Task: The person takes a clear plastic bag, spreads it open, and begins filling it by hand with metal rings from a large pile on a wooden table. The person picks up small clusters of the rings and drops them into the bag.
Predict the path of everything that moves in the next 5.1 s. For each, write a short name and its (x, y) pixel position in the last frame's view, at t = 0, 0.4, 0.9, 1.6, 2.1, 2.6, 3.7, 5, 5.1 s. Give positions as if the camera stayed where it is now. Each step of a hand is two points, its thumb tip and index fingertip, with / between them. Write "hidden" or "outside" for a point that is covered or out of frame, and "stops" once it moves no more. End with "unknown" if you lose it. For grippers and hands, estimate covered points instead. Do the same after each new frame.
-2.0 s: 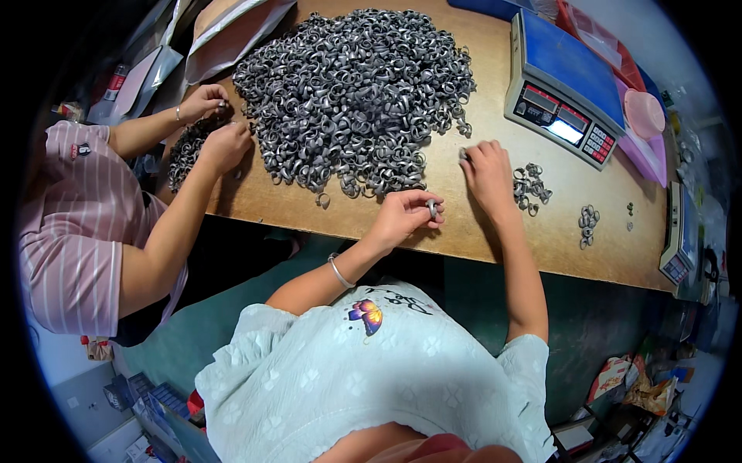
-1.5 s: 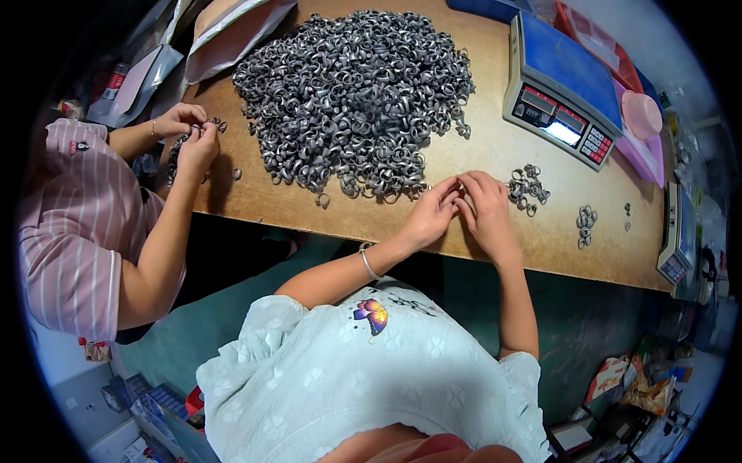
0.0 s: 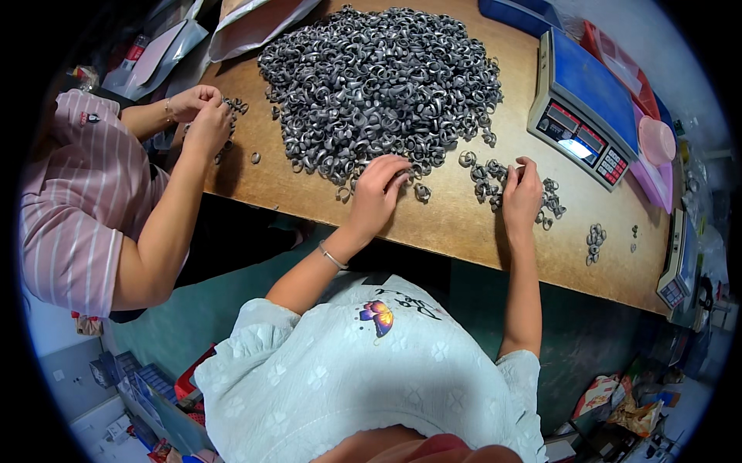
tangled cluster of metal rings: (422, 192) (422, 192) (422, 192) (422, 192) (422, 192) (429, 200) (471, 210) (470, 212) (465, 207)
handful of loose metal rings: (488, 181) (487, 178) (491, 185) (498, 186) (535, 179) stops
left hand: (403, 176)/(408, 166) (394, 162)/(405, 154) (394, 155)/(409, 146) (486, 204)/(506, 179) (516, 217)/(537, 193) (417, 195)/(423, 185) (467, 203)/(475, 195) (461, 222)/(466, 207) (458, 218)/(466, 207)
right hand: (511, 170)/(515, 163) (460, 172)/(469, 163) (510, 173)/(516, 171) (533, 203)/(555, 188) (556, 187)/(564, 178) (431, 205)/(434, 189) (480, 211)/(479, 210) (484, 215)/(480, 199) (481, 211)/(474, 197)

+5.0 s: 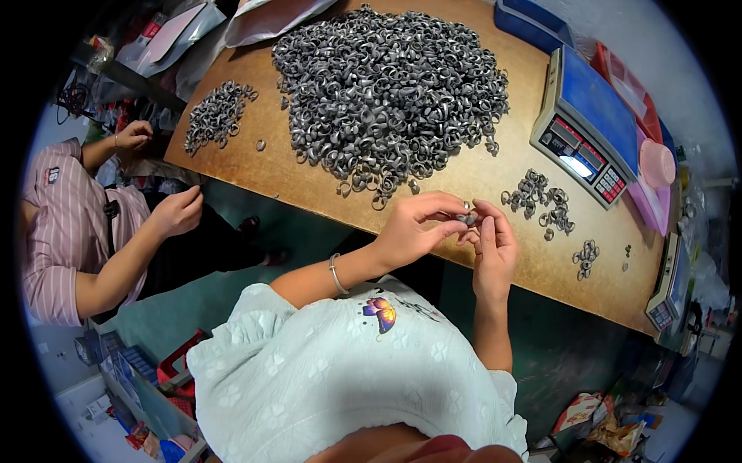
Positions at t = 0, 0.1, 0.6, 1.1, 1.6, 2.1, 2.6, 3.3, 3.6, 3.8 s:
tangled cluster of metal rings: (467, 215) (463, 210) (468, 217) (471, 225) (466, 236) (462, 240) (457, 236) stops
left hand: (458, 225)/(464, 211) (456, 220)/(464, 211) (454, 223)/(457, 222) (454, 233)/(458, 227) (453, 237)/(457, 233) (452, 236)/(458, 233) (445, 231)/(454, 230) (453, 243)/(456, 226) (449, 243)/(451, 231) (452, 243)/(450, 233)
right hand: (481, 220)/(479, 204) (479, 216)/(473, 202) (474, 222)/(467, 213) (478, 228)/(473, 221) (479, 236)/(471, 239) (472, 241)/(472, 242) (464, 240)/(467, 238) stops

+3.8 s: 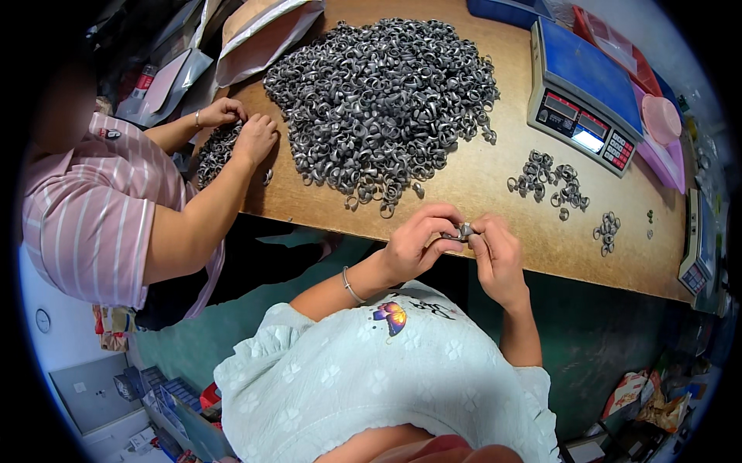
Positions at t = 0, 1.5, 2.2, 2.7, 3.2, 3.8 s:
tangled cluster of metal rings: (461, 233) (471, 213) (474, 226) (470, 226) (467, 232) (463, 231)
left hand: (459, 238)/(454, 229) (467, 211)/(468, 211) (461, 205)/(459, 226) (460, 210)/(459, 227) (459, 238)/(467, 224) (457, 224)/(462, 226)
right hand: (470, 237)/(473, 232) (473, 223)/(482, 207) (467, 231)/(478, 214) (476, 228)/(479, 218) (472, 233)/(473, 226) (472, 235)/(472, 228)

